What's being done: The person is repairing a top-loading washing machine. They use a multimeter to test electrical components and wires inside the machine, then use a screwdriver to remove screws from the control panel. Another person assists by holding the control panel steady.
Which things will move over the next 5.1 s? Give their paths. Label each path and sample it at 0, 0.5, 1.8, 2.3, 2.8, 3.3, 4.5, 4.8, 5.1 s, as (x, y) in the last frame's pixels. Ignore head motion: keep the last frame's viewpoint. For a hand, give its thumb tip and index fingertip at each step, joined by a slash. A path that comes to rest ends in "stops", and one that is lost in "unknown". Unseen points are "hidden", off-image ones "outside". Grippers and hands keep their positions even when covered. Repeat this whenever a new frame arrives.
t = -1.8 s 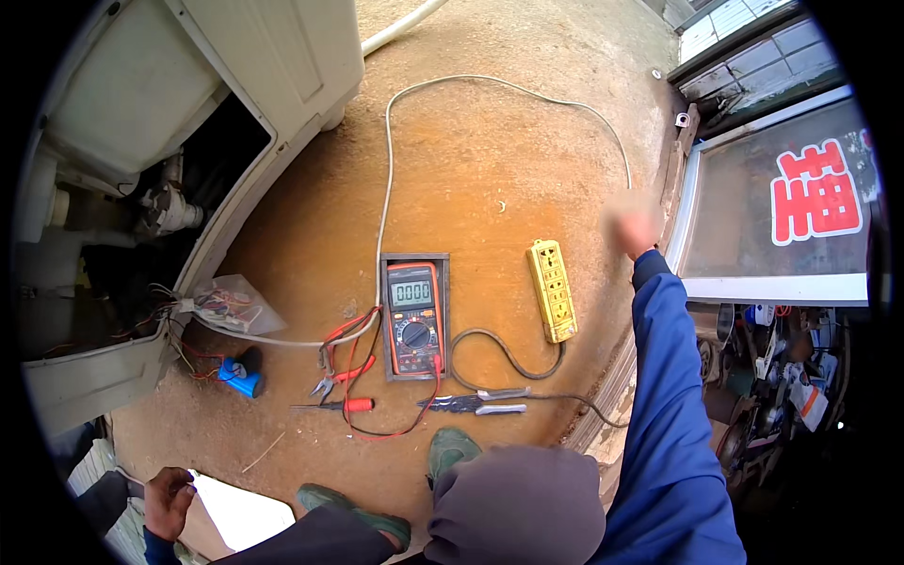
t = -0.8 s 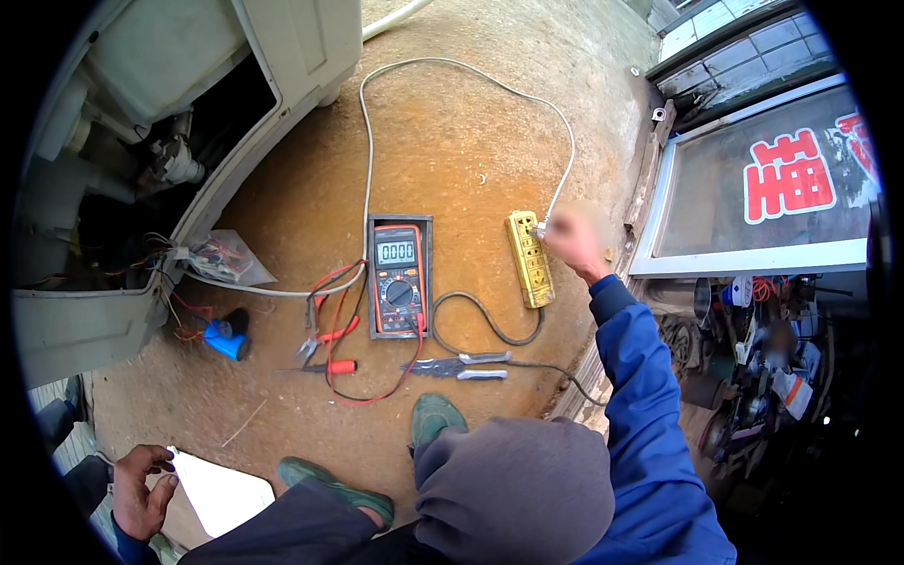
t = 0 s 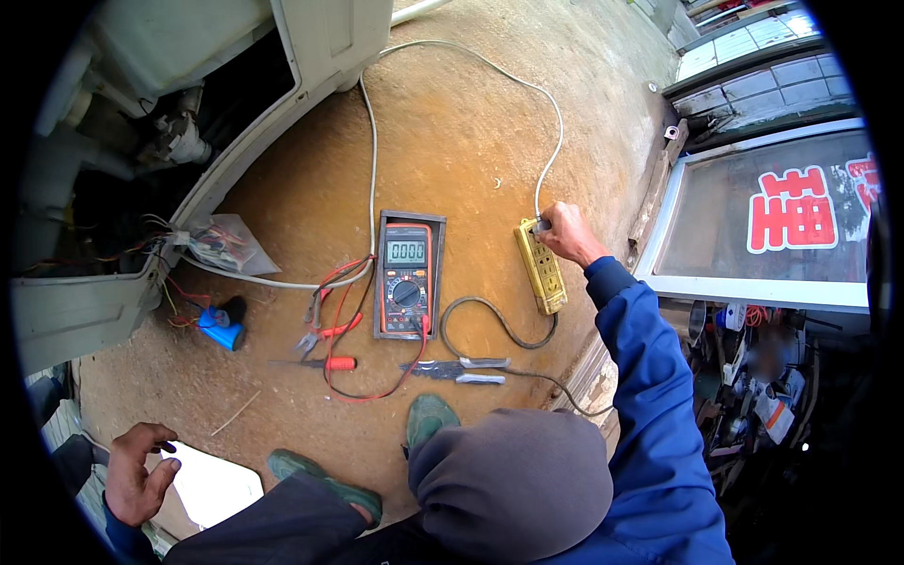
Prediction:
grey power plug with cord: (541, 226) (537, 226) (537, 225) (600, 318) (569, 296) (548, 303) (561, 279) (559, 279) (554, 270)
left hand: (174, 469)/(166, 441) (179, 460)/(170, 431) (180, 464)/(169, 432) (182, 463)/(174, 429) (179, 470)/(169, 435) (184, 469)/(172, 433) (185, 470)/(176, 434) (187, 468)/(179, 433) (186, 458)/(174, 413)
right hand: (548, 232)/(552, 230) (548, 234)/(551, 232) (546, 226)/(548, 221) (593, 315)/(601, 310) (577, 298)/(579, 303) (537, 318)/(557, 300) (556, 287)/(569, 285) (553, 290)/(567, 281) (545, 277)/(562, 267)

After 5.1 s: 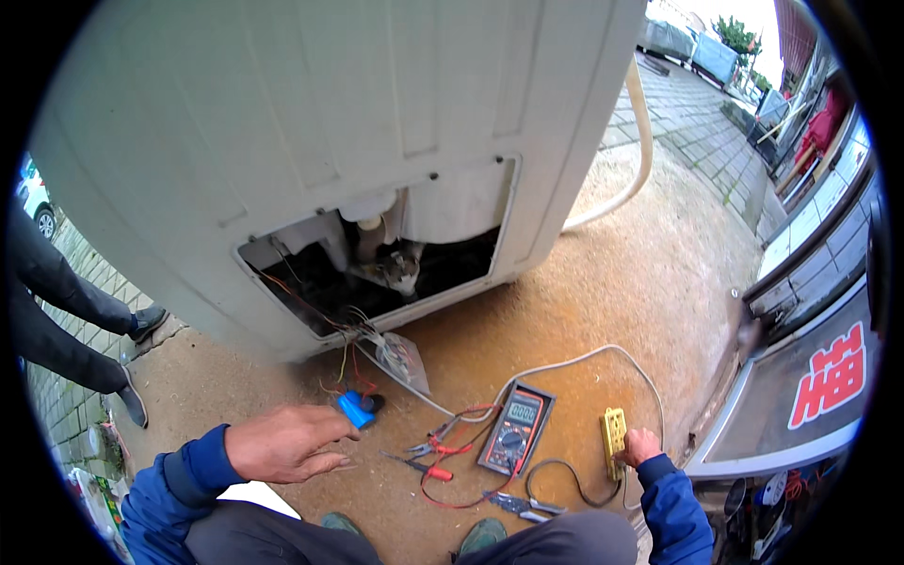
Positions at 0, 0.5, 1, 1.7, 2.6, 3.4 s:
right hand: (614, 455)/(629, 449) outside outside outside outside outside

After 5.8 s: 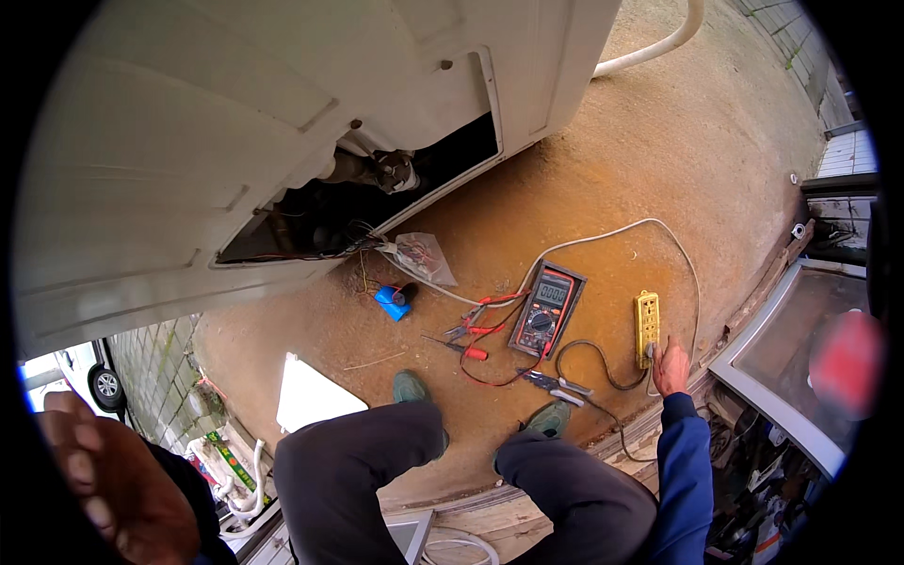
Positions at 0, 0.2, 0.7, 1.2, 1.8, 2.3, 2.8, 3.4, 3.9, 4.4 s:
grey power plug with cord: (651, 352) (645, 353) (645, 355) (653, 355) (652, 353) (650, 353) (649, 353) (650, 355) (640, 354) (632, 351)
yellow power strip: (647, 329) (647, 329) (647, 329) (662, 330) (665, 328) (666, 327) (667, 328) (666, 328) (656, 322) (649, 316)
left hand: (207, 523)/(167, 480) (385, 446)/(376, 436) (380, 442)/(387, 420) (381, 436)/(386, 417) (373, 448)/(376, 424) (372, 448)/(377, 424) (380, 439)/(386, 419) (384, 437)/(385, 415) (384, 444)/(389, 420) (383, 445)/(387, 420)
right hand: (658, 344)/(669, 344) (651, 348)/(659, 347) (662, 335)/(670, 349) (671, 333)/(677, 351) (675, 331)/(682, 349) (674, 331)/(680, 351) (673, 332)/(680, 351) (669, 333)/(675, 352) (653, 343)/(664, 347) (648, 341)/(657, 344)

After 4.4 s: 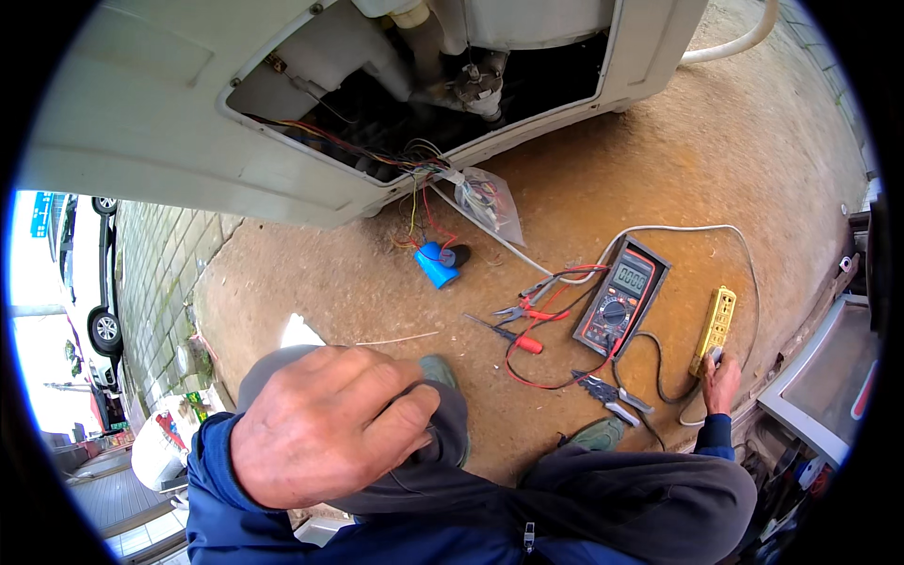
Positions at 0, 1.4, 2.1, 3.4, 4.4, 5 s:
left hand: (407, 438)/(425, 396) (391, 442)/(412, 407) (390, 451)/(409, 406) (405, 448)/(421, 410) unknown
right hand: (711, 357)/(719, 362) (713, 359)/(722, 361) (709, 357)/(718, 364) (710, 357)/(720, 361) (723, 334)/(730, 334) unknown

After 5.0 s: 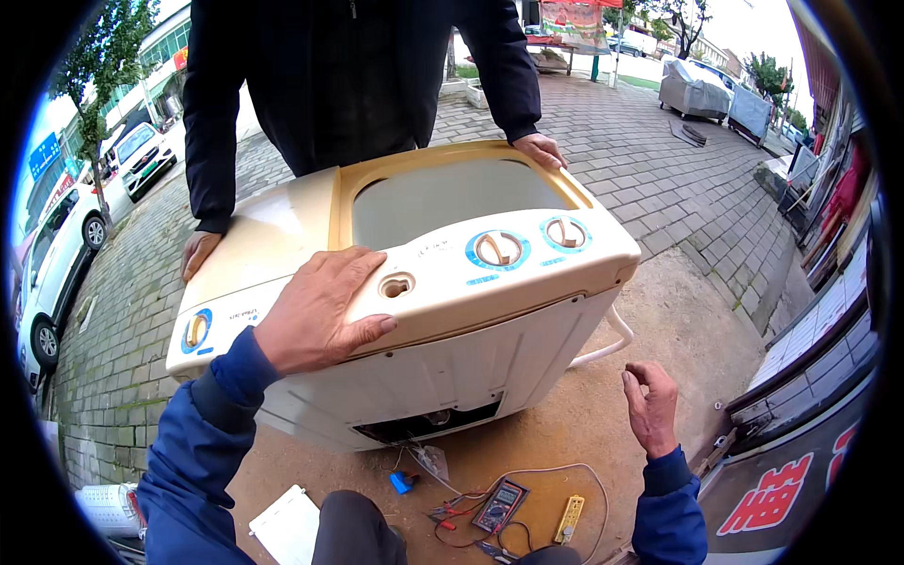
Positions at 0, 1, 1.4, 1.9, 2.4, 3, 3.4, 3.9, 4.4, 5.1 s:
cream control knob with blue ring: (565, 233) (565, 233) (565, 233) (565, 233) (561, 231) (564, 252) (564, 252) (566, 250) (566, 247) (564, 241)
left hand: (392, 322)/(371, 255) (407, 355)/(379, 272) (400, 360)/(375, 274) (394, 364)/(371, 276) (389, 367)/(370, 272) (388, 365)/(368, 275) (390, 366)/(369, 276) (394, 365)/(372, 273) (397, 359)/(373, 271) (385, 348)/(370, 262)
right hand: (627, 374)/(629, 368) (520, 289)/(508, 255) (520, 281)/(488, 258) (499, 284)/(501, 251) (540, 252)/(548, 248) (584, 281)/(564, 239) (581, 278)/(563, 241) (586, 274)/(562, 241) (583, 269)/(561, 234) outside

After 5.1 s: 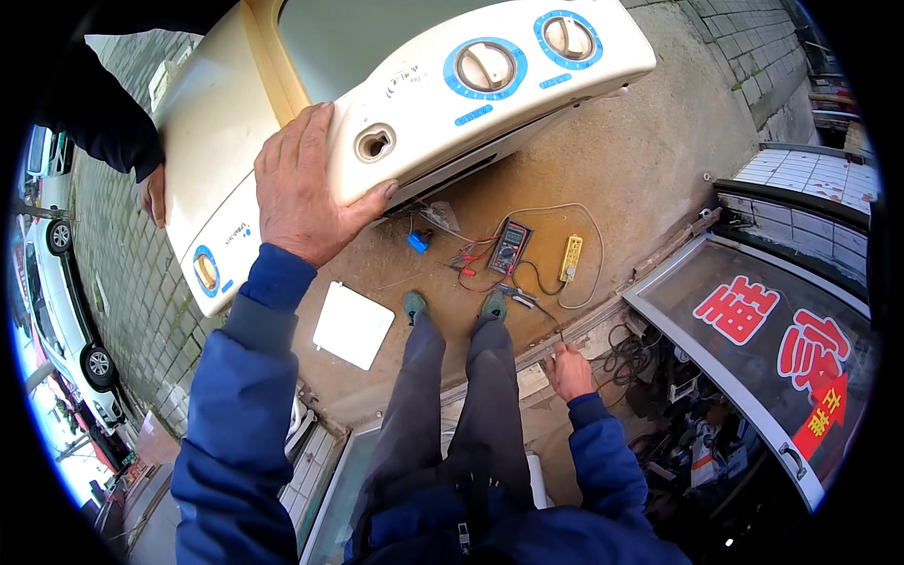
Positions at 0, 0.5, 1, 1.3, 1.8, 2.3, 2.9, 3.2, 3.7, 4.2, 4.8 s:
yellow power strip: (571, 258) (571, 258) (571, 258) (571, 258) (571, 258) (556, 257) (557, 255) (558, 255) (552, 256) stops
left hand: (377, 186)/(326, 105) (346, 166)/(290, 100) (400, 293)/(394, 269) (426, 304)/(431, 293) (441, 309)/(438, 296) (543, 298)/(542, 293) (558, 285)/(560, 274) (559, 280)/(563, 267) (557, 281)/(561, 268) (466, 257)/(465, 254) (470, 256)/(466, 250)
right hand: (551, 360)/(558, 353) (514, 434)/(520, 425) (552, 335)/(556, 332) (573, 283)/(580, 280) (574, 273)/(583, 262) (559, 275)/(566, 260) (560, 275)/(566, 260) (560, 275)/(565, 261) (583, 276)/(595, 265) (523, 283)/(528, 285) (503, 286)/(507, 287)

